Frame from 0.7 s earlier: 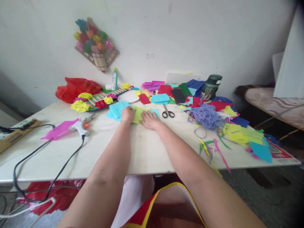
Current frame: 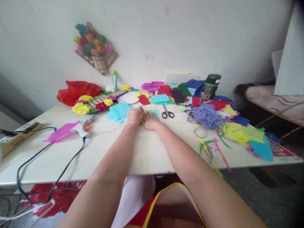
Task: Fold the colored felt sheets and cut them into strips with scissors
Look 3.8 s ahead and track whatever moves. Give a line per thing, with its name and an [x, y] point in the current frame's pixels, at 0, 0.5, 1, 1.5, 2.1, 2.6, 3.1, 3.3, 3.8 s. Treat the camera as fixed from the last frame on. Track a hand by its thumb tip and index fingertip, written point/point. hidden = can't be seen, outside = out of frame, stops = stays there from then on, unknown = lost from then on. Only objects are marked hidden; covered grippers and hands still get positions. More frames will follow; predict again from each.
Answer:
left hand: [142, 111]/[141, 111] [135, 112]/[131, 112] [135, 113]/[132, 113] [136, 112]/[132, 113] [138, 116]/[134, 115] [139, 118]/[139, 114] [139, 119]/[141, 115] stops

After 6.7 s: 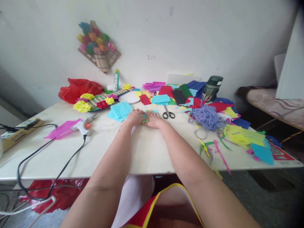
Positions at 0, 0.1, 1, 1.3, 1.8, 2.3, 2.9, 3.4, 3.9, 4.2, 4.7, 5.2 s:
yellow and light blue felt sheets: [145, 117] [146, 118] [145, 118] [146, 118] [146, 113] [143, 105] [146, 102] [148, 102] [146, 103] [144, 106] [142, 107] [138, 105]
black-handled scissors: [168, 113] [168, 113] [168, 113] [168, 113] [168, 113] [168, 113] [168, 113] [168, 113] [168, 113] [167, 111] [165, 109] [164, 108]
right hand: [142, 123]/[145, 112] [143, 124]/[145, 112] [147, 121]/[145, 114] [147, 121]/[145, 114] [148, 118]/[149, 107] [151, 105]/[151, 114] [140, 109]/[142, 113] [142, 109]/[145, 108] [141, 112]/[144, 114] [158, 107]/[160, 109] unknown

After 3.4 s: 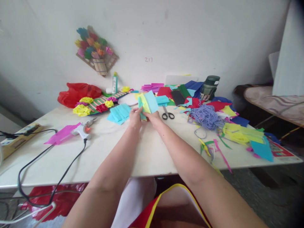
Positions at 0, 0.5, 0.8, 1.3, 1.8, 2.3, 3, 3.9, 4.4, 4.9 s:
yellow and light blue felt sheets: [147, 104] [145, 105] [143, 108] [142, 109] [138, 107] stops
black-handled scissors: [167, 113] [167, 113] [166, 112] [164, 110] [163, 109] [154, 113] [149, 117] [147, 117] stops
left hand: [143, 106]/[138, 110] [144, 106]/[142, 108] [142, 107]/[140, 109] [141, 107]/[139, 110] [136, 106]/[135, 109] [133, 106]/[132, 107] [134, 106]/[132, 107] [134, 108]/[133, 108] stops
right hand: [141, 111]/[145, 110] [141, 114]/[144, 115] [158, 109]/[159, 110] unknown

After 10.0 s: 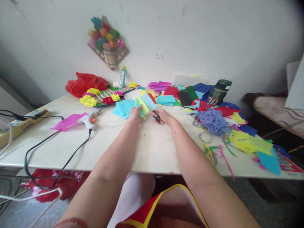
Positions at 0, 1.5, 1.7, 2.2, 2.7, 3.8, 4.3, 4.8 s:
right hand: [149, 111]/[151, 115] [148, 112]/[150, 113] [148, 112]/[150, 110] [147, 114]/[156, 100] [151, 112]/[151, 111] [159, 112]/[159, 117] [157, 113]/[156, 114] [156, 113]/[156, 116]

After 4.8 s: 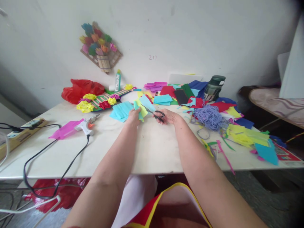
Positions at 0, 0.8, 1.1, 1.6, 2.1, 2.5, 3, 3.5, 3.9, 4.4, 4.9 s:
right hand: [153, 113]/[154, 117] [149, 110]/[150, 115] [148, 109]/[150, 115] [147, 110]/[151, 115] [146, 110]/[150, 115] [146, 111]/[150, 115] [146, 110]/[150, 115] stops

